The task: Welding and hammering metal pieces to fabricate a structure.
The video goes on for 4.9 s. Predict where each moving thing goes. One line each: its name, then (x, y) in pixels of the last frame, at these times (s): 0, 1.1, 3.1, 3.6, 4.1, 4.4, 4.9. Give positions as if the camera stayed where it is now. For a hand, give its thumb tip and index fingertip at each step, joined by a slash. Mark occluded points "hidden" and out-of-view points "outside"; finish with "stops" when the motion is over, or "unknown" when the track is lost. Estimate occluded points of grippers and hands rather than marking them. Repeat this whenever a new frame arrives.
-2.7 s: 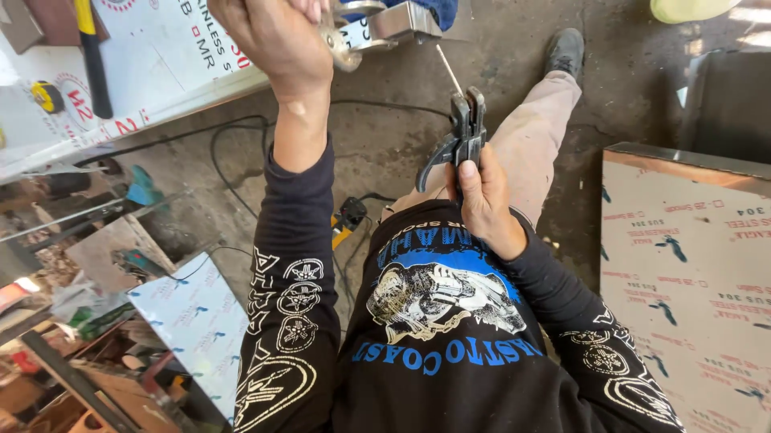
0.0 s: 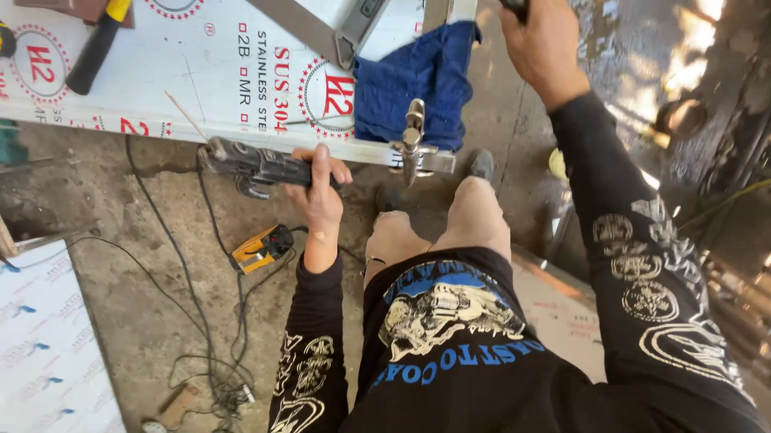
black welding electrode holder with rod: (267, 167) (277, 139) (271, 152) (366, 263) (481, 258) (459, 246) (445, 235)
left hand: (319, 154)/(326, 168) (331, 149)/(326, 164) (329, 151)/(328, 161) (399, 245)/(396, 246) (446, 281)/(446, 257) (458, 271)/(438, 199) (443, 255)/(429, 191)

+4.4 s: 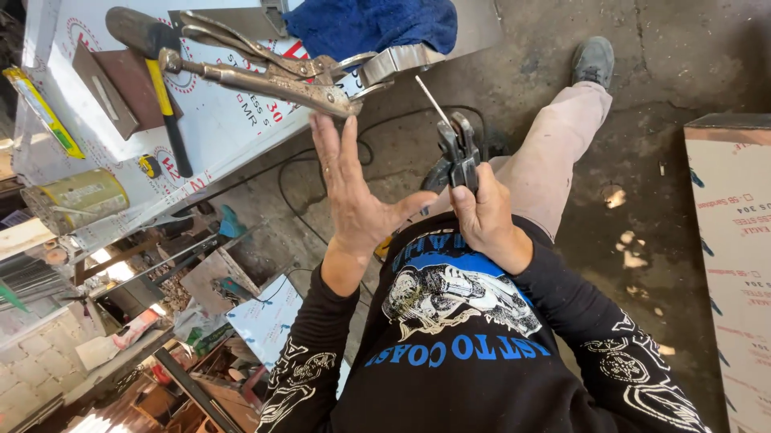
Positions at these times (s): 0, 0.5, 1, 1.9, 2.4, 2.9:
black welding electrode holder with rod: (461, 162) (443, 156) (439, 155) (446, 159) (352, 227) (215, 169)
left hand: (431, 197)/(345, 122) (421, 184)/(351, 117) (416, 181)/(352, 118) (420, 184)/(349, 115) (403, 234)/(406, 212) (256, 144)/(258, 126)
right hand: (457, 186)/(459, 187) (438, 182)/(448, 179) (434, 180)/(445, 180) (439, 183)/(445, 179) (359, 242)/(366, 204) (418, 14)/(427, 1)

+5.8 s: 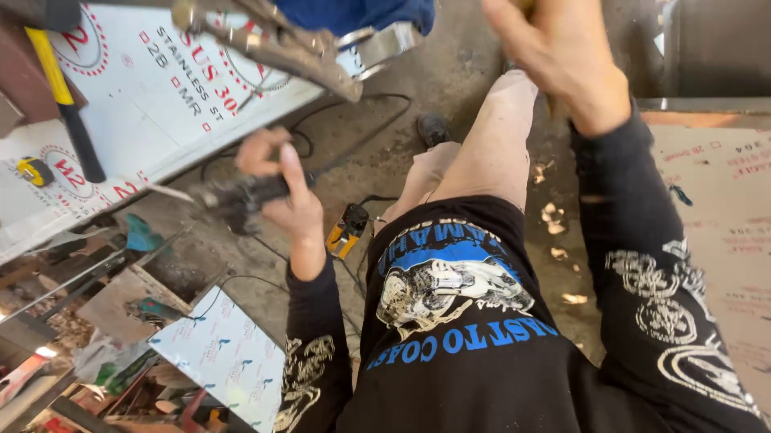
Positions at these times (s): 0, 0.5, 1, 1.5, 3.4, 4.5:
black welding electrode holder with rod: (247, 195) (204, 148) (205, 139) (205, 139) (342, 221) (468, 142)
left hand: (288, 148)/(291, 160) (253, 118)/(260, 133) (252, 111)/(262, 126) (251, 111)/(260, 128) (380, 180)/(369, 195) (439, 179)/(331, 91)

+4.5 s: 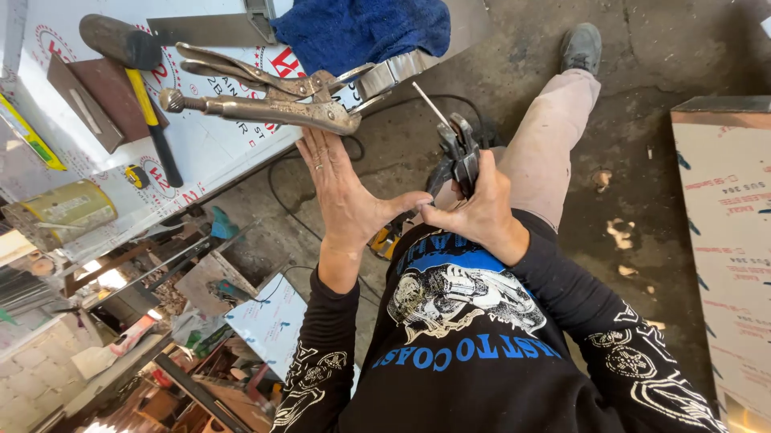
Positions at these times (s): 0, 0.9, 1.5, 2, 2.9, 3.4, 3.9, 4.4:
black welding electrode holder with rod: (464, 162) (446, 157) (445, 157) (444, 156) (450, 160) (316, 230) (208, 162) (225, 142)
left hand: (428, 200)/(321, 120) (414, 193)/(325, 120) (413, 195)/(323, 121) (414, 193)/(333, 122) (407, 189)/(322, 120) (362, 225)/(362, 223) (248, 143)/(259, 132) (263, 126)/(276, 123)
right hand: (420, 200)/(461, 168) (408, 194)/(448, 166) (409, 195)/(447, 165) (406, 197)/(441, 153) (412, 196)/(450, 148) (335, 226)/(335, 181) unknown

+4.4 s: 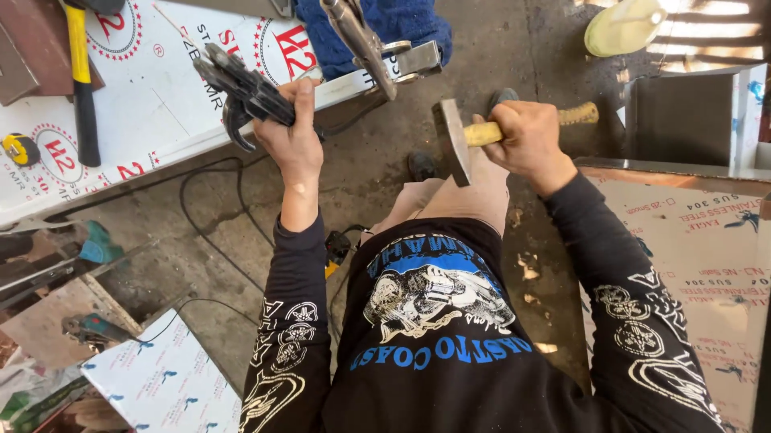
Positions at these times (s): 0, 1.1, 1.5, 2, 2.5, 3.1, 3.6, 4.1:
steel hammer with worn yellow handle: (496, 131) (498, 90) (529, 45) (513, 48) (515, 27) (519, 44) (525, 41) (513, 24)
left hand: (303, 84)/(309, 87) (299, 87)/(302, 94) (288, 80)/(297, 93) (284, 84)/(300, 93) (285, 77)/(300, 89) stops
right hand: (477, 117)/(501, 126) (481, 78)/(503, 88) (509, 67)/(513, 28) (494, 63)/(518, 27) (495, 47)/(518, 19) (500, 57)/(529, 27) (504, 65)/(530, 37) (496, 46)/(520, 17)

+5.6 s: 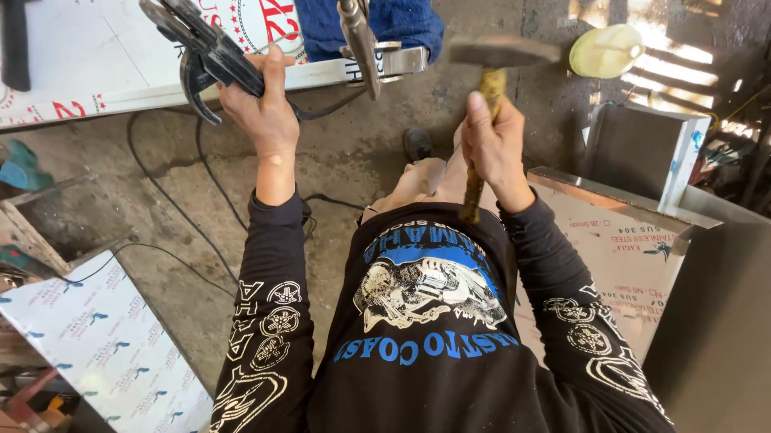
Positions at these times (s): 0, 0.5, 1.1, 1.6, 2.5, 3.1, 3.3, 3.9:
black welding electrode holder with rod: (217, 58) (218, 52) (209, 47) (228, 44) (283, 201) (537, 86) (556, 82) (511, 87)
steel hammer with worn yellow handle: (488, 106) (488, 105) (501, 64) (510, 27) hidden hidden hidden hidden
left hand: (275, 48)/(286, 63) (274, 48)/(287, 63) (274, 37)/(284, 53) (274, 26)/(290, 49) (333, 156)/(333, 164) (570, 163)/(525, 86) (562, 167)/(522, 120) (503, 111)/(510, 110)
right hand: (469, 102)/(468, 123) (470, 100)/(468, 122) (476, 70)/(485, 76) (496, 39)/(496, 12) unknown

